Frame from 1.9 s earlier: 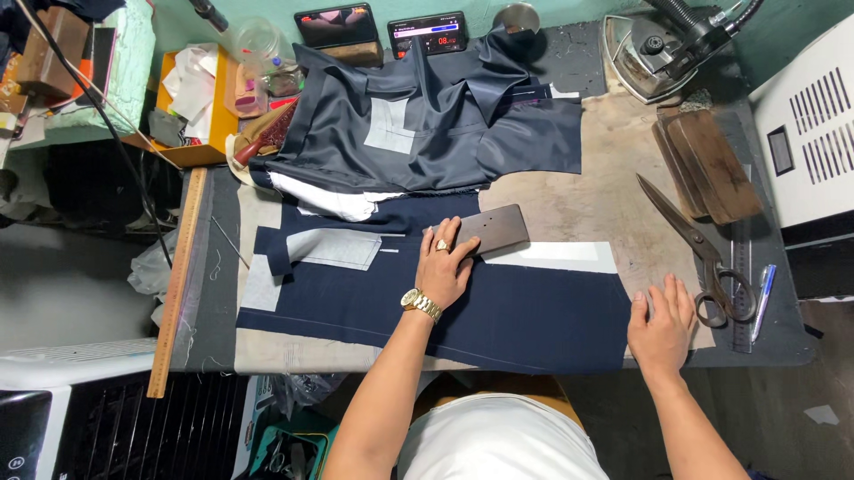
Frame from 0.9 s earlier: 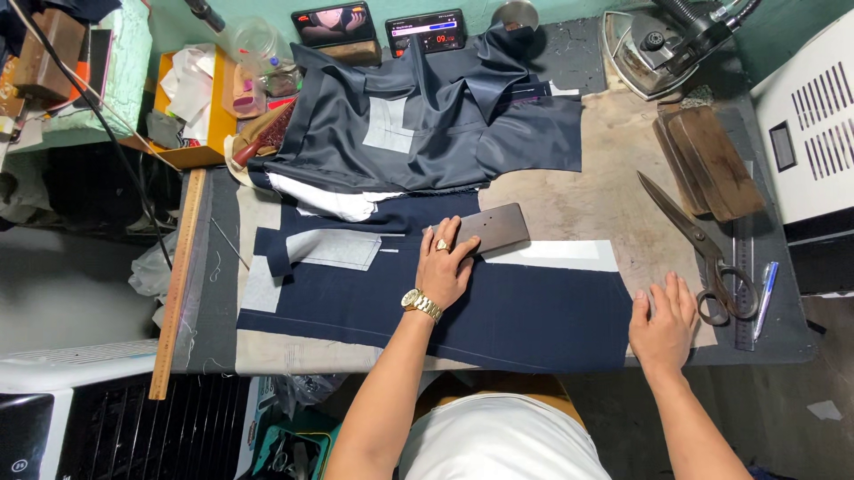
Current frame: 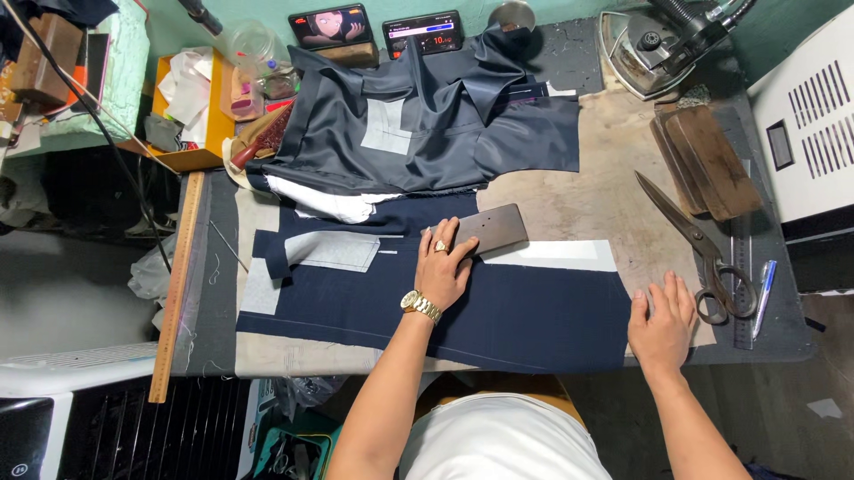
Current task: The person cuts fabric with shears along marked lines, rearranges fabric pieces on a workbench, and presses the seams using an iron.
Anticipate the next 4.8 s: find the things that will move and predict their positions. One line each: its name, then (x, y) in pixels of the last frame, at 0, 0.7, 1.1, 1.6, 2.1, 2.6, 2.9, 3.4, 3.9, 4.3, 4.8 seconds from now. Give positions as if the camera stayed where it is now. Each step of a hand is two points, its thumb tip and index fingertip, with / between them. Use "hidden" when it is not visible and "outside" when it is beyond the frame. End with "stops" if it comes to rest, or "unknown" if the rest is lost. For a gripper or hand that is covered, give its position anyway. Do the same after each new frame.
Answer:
wooden pressing block: (486, 233) (484, 233) (485, 232) (486, 232) (451, 245) (464, 236) (554, 294) (410, 307) (207, 333) stops
grey satin lining fabric: (416, 125) (416, 125) (416, 125) (416, 125) (416, 125) (416, 125) (416, 125) (416, 125) (416, 125) (416, 121) (405, 150)
left hand: (468, 262)/(477, 241) (468, 262)/(476, 241) (468, 262)/(476, 242) (468, 261)/(476, 241) (442, 276)/(446, 257) (480, 269)/(468, 242) (555, 327)/(555, 298) (420, 336)/(409, 323) (218, 333)/(198, 327) (290, 107)/(274, 91) (311, 234)/(317, 233)
right hand: (638, 292)/(648, 288) (638, 292)/(649, 287) (639, 292)/(648, 288) (638, 292)/(649, 287) (638, 292)/(648, 288) (639, 292)/(648, 286) (662, 296)/(664, 280) (639, 300)/(642, 295) (570, 287)/(592, 271) (554, 294)/(573, 282) (488, 242)/(494, 238)

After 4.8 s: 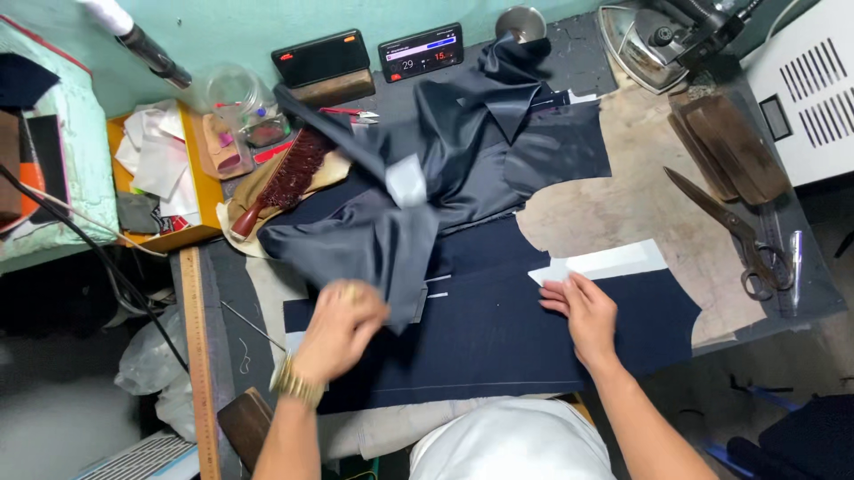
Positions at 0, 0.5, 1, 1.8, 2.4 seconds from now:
grey satin lining fabric: (434, 187) (425, 224) (435, 276) (451, 285) (472, 276)
left hand: (376, 313)/(380, 309) (368, 263)/(334, 244) (475, 411)/(461, 419) (475, 323)/(471, 306) (513, 140)/(515, 113)
right hand: (566, 281)/(564, 272) (529, 219)/(538, 210) (579, 261)/(514, 270) (613, 320)/(618, 293) (645, 283)/(689, 264)

